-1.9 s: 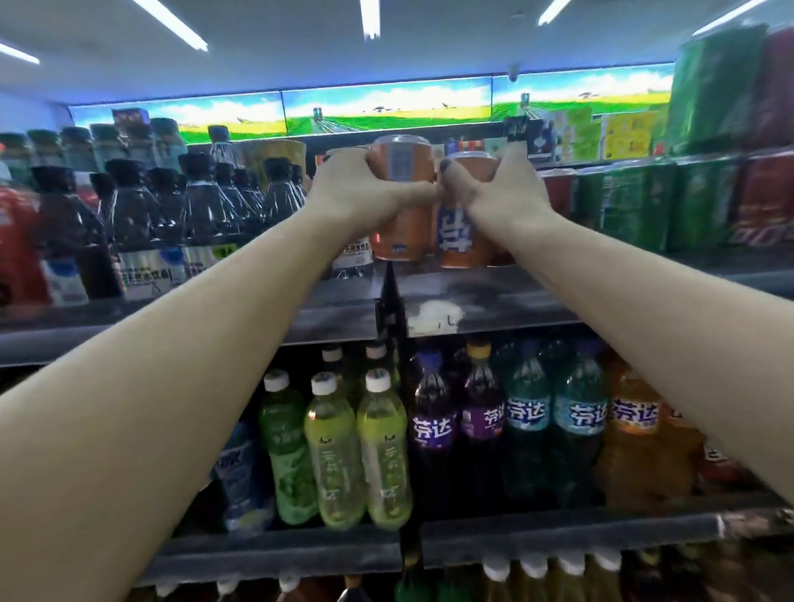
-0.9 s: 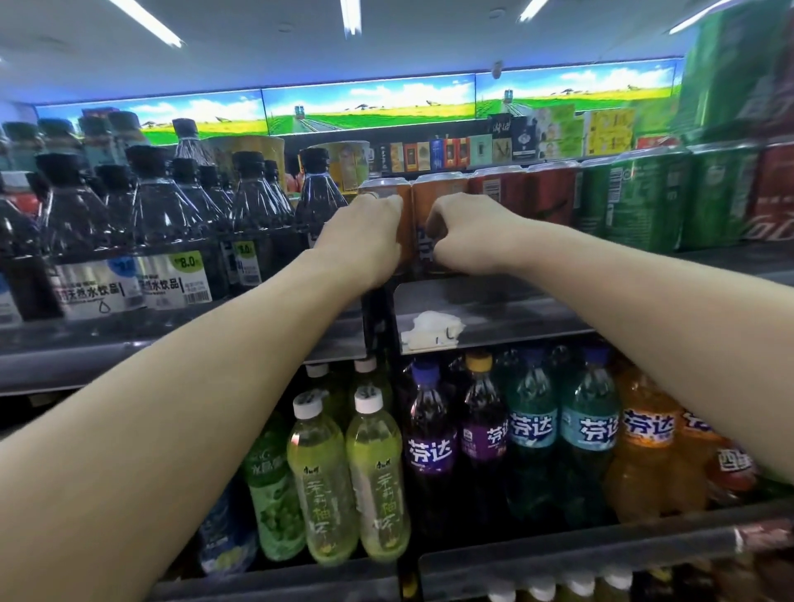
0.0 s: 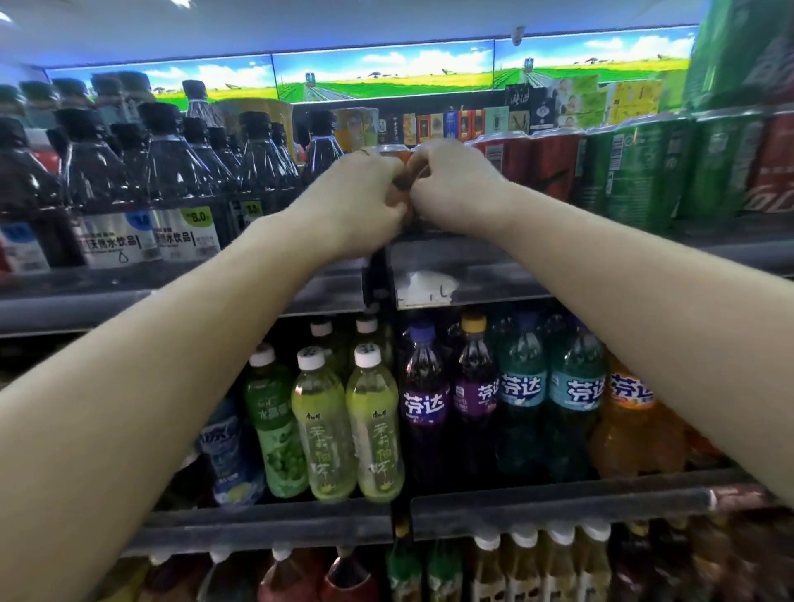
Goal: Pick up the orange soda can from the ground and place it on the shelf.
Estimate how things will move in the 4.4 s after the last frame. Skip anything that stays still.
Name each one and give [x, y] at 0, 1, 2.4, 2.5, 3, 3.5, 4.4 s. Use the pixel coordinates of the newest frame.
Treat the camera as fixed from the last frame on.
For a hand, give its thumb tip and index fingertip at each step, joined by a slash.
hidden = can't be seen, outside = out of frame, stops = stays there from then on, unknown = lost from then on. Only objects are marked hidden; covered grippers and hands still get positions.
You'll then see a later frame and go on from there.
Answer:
orange soda can: hidden outside outside outside [398, 183] [390, 186] [402, 193]
orange soda can: hidden outside outside outside [530, 146] [453, 180] [443, 187]
left hand: [400, 199]/[398, 198] outside outside outside [437, 109]/[388, 144] [424, 150]/[379, 142] [394, 213]/[383, 166]
right hand: [415, 192]/[408, 194] outside outside outside [493, 90]/[488, 131] [421, 150]/[455, 157] [453, 204]/[443, 191]

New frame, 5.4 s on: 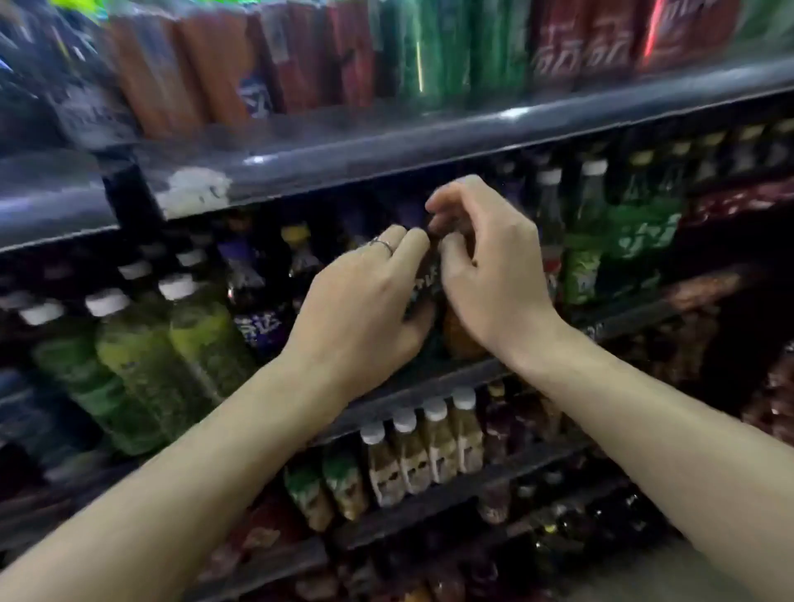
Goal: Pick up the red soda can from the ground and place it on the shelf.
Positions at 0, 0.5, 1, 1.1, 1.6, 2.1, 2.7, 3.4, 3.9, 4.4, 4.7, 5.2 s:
red soda can: hidden outside outside outside outside outside outside outside [644, 502] [500, 355] [426, 170] outside
red soda can: hidden outside outside outside outside outside outside outside [640, 453] [558, 309] [508, 139] outside
left hand: [428, 301]/[419, 278] [538, 529]/[528, 508] outside/[598, 578] outside/[627, 580] outside/[715, 591] outside outside outside [682, 507]/[616, 478] [528, 331]/[467, 290] [465, 105]/[387, 70] outside
right hand: [455, 237]/[432, 214] [591, 501]/[584, 488] [694, 596]/[684, 580] [719, 596]/[708, 583] [792, 576]/[774, 567] outside/[718, 593] outside outside [665, 474]/[647, 425] [580, 295]/[555, 227] [515, 63]/[501, 33] outside

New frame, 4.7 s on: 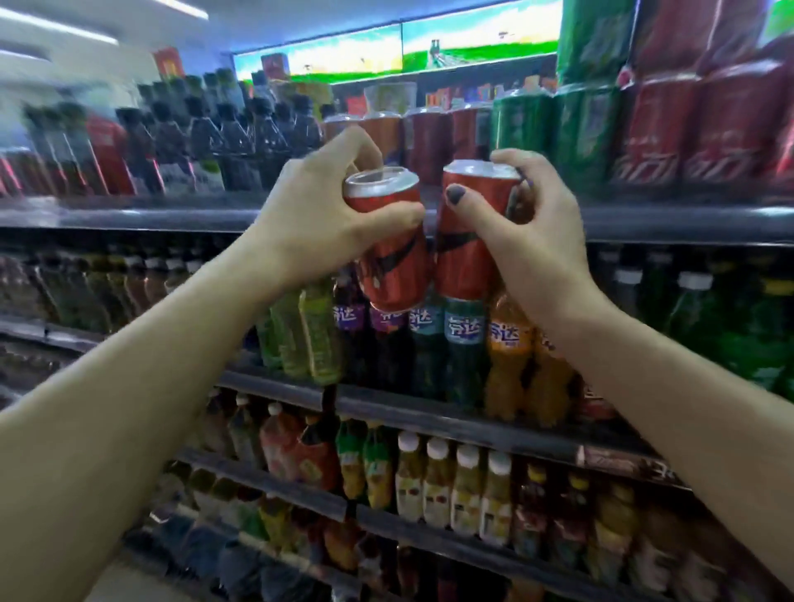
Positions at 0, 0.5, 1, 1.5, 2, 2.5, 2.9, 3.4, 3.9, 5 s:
red soda can: [388, 240] [378, 114] [401, 145] [404, 144] [407, 143] hidden hidden hidden hidden hidden
red soda can: [471, 231] [441, 105] [439, 139] [440, 143] [449, 139] hidden hidden hidden hidden hidden
left hand: [414, 208]/[378, 182] [403, 61]/[368, 53] [414, 109]/[400, 108] [414, 145]/[389, 119] [417, 163]/[393, 141] [495, 346]/[496, 323] [637, 601]/[633, 574] outside outside outside
right hand: [455, 187]/[484, 159] [412, 64]/[452, 42] [422, 118]/[466, 85] [440, 132]/[458, 106] [451, 160]/[451, 141] [534, 298]/[531, 280] [696, 567]/[694, 547] outside outside outside

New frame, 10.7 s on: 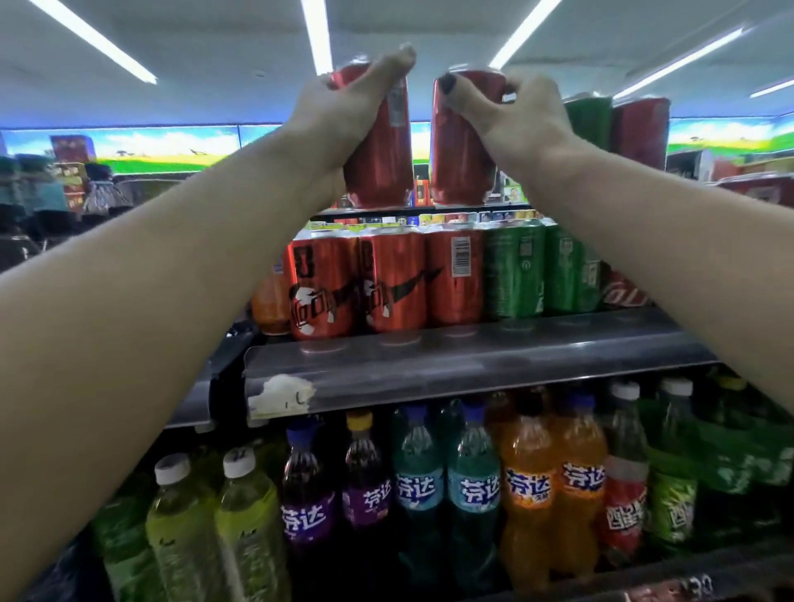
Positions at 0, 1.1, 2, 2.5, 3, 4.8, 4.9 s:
red soda can: [376, 137] [375, 179] [381, 176] [381, 167] stops
red soda can: [465, 137] [436, 174] [436, 173] [426, 170] stops
left hand: [412, 80]/[393, 116] [404, 113]/[370, 143] [408, 123]/[374, 140] [427, 217]/[394, 141] [412, 292]/[413, 221] unknown
right hand: [434, 73]/[465, 104] [405, 132]/[433, 147] [402, 148]/[432, 156] [452, 182]/[472, 163] [445, 281]/[445, 226] unknown

